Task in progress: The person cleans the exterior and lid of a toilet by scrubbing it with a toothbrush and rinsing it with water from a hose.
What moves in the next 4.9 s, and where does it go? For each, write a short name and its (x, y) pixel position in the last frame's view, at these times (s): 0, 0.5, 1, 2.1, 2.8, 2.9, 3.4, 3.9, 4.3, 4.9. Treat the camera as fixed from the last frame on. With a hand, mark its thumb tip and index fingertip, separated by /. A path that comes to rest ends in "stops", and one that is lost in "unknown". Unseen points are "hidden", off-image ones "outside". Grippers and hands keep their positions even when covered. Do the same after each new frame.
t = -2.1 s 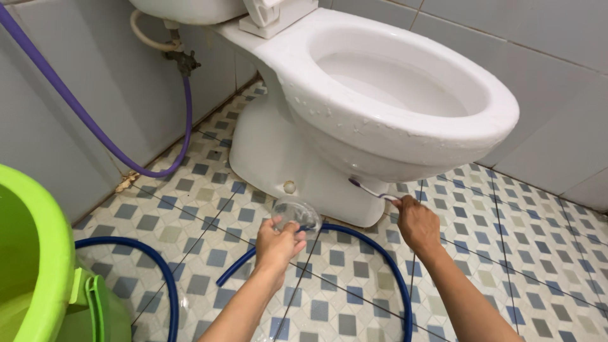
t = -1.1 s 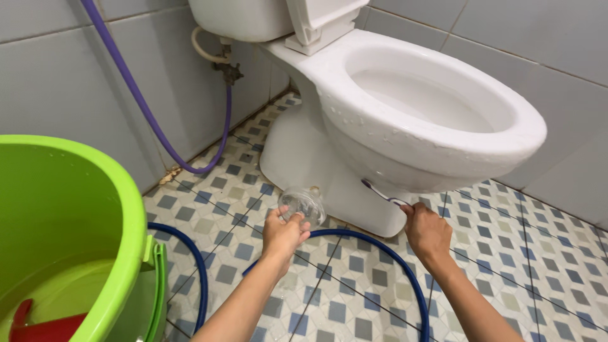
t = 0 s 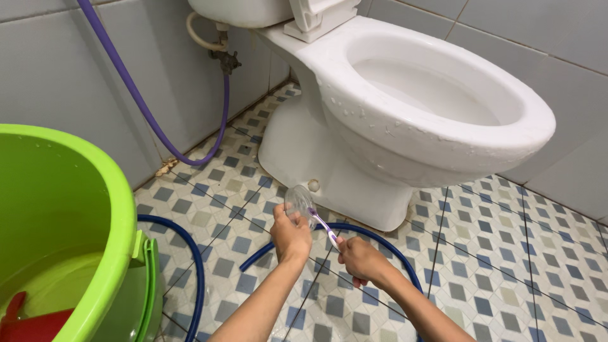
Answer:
purple and white toothbrush: (326, 228) (351, 219) (425, 189) (422, 199) (374, 202) (369, 211) (361, 218) (390, 233) (360, 240) (342, 262)
clear plastic cup: (300, 205) (293, 211) (309, 215) (314, 216) (282, 207) (280, 208) (278, 212) (295, 223) (310, 233) (338, 256)
left hand: (299, 219)/(289, 207) (291, 221)/(282, 213) (306, 223)/(296, 215) (308, 225)/(299, 217) (276, 216)/(267, 211) (274, 216)/(265, 211) (272, 222)/(263, 217) (288, 232)/(281, 225) (306, 238)/(297, 230) (328, 260)/(320, 249)
right hand: (338, 237)/(344, 262) (372, 233)/(372, 256) (451, 195)/(461, 200) (448, 205)/(452, 211) (375, 205)/(358, 207) (368, 212)/(352, 213) (363, 216)/(348, 217) (389, 227)/(376, 235) (368, 252)/(357, 273) (338, 283)/(360, 253)

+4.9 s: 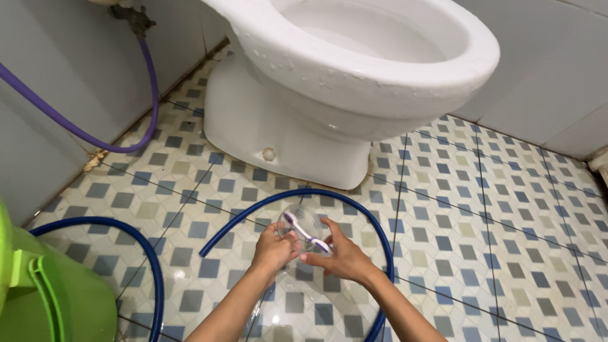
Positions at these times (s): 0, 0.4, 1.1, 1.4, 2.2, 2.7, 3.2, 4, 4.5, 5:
purple and white toothbrush: (307, 235) (338, 247) (450, 275) hidden hidden hidden hidden hidden hidden hidden
clear plastic cup: (302, 229) (335, 244) (448, 279) (442, 270) hidden hidden hidden hidden hidden hidden
blue hose: (342, 198) (342, 198) (342, 198) (342, 198) (342, 198) (311, 185) (301, 147) (149, 106) outside outside
left hand: (293, 234)/(284, 224) (332, 254)/(324, 245) (367, 266)/(348, 249) (346, 253)/(329, 239) (250, 243)/(232, 238) (245, 236)/(235, 234) (226, 179)/(220, 177) unknown
right hand: (303, 258)/(325, 221) (330, 275)/(348, 226) (429, 293)/(471, 270) (418, 272)/(457, 250) (250, 230)/(231, 213) (216, 205)/(209, 196) (77, 81)/(103, 72) unknown

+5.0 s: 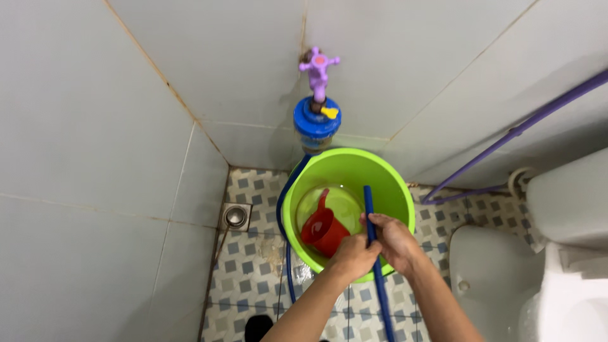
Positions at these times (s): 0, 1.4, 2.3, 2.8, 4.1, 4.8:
blue hose: (376, 261) (392, 253) (372, 224) (351, 219) (335, 224) (347, 224)
green bucket: (348, 214) (355, 233) (383, 219) stops
purple tap handle: (319, 62) (319, 62) (319, 62) (316, 50) (307, 48) (307, 48)
left hand: (378, 244)/(371, 252) (399, 228)/(393, 235) (370, 198)/(366, 206) (354, 222)/(349, 221) (317, 202)/(314, 209) (321, 198)/(317, 202)
right hand: (374, 215)/(363, 218) (415, 252)/(416, 264) (387, 143)/(391, 131) (324, 76)/(342, 63) (306, 158)/(311, 165) (316, 152)/(320, 162)

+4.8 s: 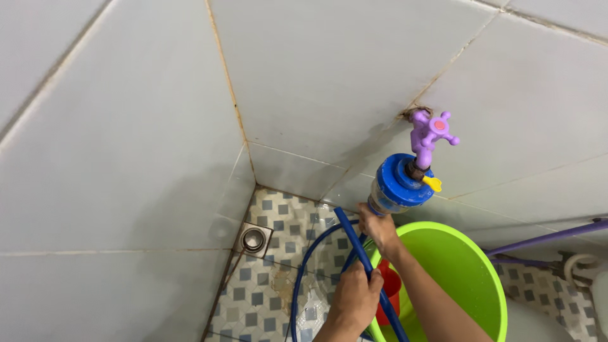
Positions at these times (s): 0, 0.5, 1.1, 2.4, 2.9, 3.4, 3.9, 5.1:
blue hose: (371, 274) (381, 276) (412, 309) outside outside outside outside outside
purple tap handle: (438, 127) (438, 127) (468, 139) (496, 242) (496, 242) (496, 242) (496, 242) hidden
left hand: (378, 270)/(370, 272) (385, 266)/(375, 270) (422, 306)/(408, 310) outside outside outside outside outside
right hand: (360, 206)/(363, 217) (438, 153)/(437, 134) (426, 162)/(419, 137) outside outside outside outside outside

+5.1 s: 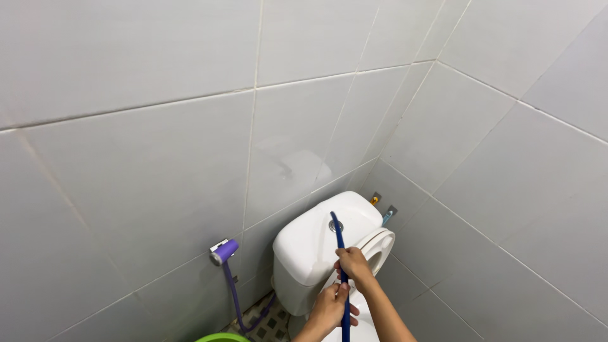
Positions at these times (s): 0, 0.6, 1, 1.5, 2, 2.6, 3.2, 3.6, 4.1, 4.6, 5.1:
blue hose: (343, 266) (338, 278) (345, 285) (349, 283) (366, 266) (407, 268) (402, 254) (405, 244) (401, 240) (399, 238) (396, 243)
white toilet lid and seat: (374, 252) (377, 270) (391, 306) (379, 318) stops
left hand: (342, 279)/(351, 293) (338, 282)/(346, 297) (345, 288)/(352, 302) (349, 288)/(356, 303) (368, 274)/(372, 287) (359, 236)/(355, 229) (362, 232)/(358, 220) (357, 219)/(350, 208) (357, 231)/(356, 218) (360, 248)/(360, 234) (350, 256)/(348, 241)
right hand: (338, 248)/(335, 258) (364, 267)/(367, 268) (402, 317)/(403, 309) (414, 333)/(417, 328) (359, 245)/(363, 240) (396, 242)/(396, 237) (388, 234)/(388, 230) (396, 234)/(395, 232) (393, 231)/(393, 232) (393, 231)/(392, 231) (389, 236)/(387, 235)

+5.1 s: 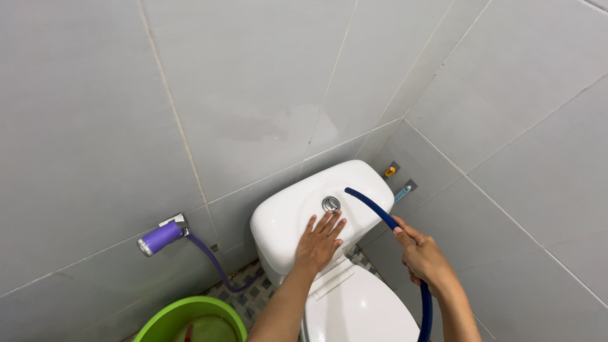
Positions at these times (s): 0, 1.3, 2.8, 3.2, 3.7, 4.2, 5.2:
blue hose: (407, 239) (360, 242) (375, 285) (376, 288) (370, 286) (358, 281) (345, 252)
left hand: (342, 241)/(344, 220) (297, 235)/(284, 211) (312, 246)/(313, 224) (310, 247)/(312, 228) (281, 226)/(258, 210) (281, 230)/(255, 220) (291, 229)/(284, 209)
right hand: (398, 229)/(396, 224) (346, 232)/(347, 223) (372, 288)/(370, 279) (373, 288)/(372, 280) (369, 288)/(368, 281) (352, 281)/(352, 273) (333, 247)/(334, 239)

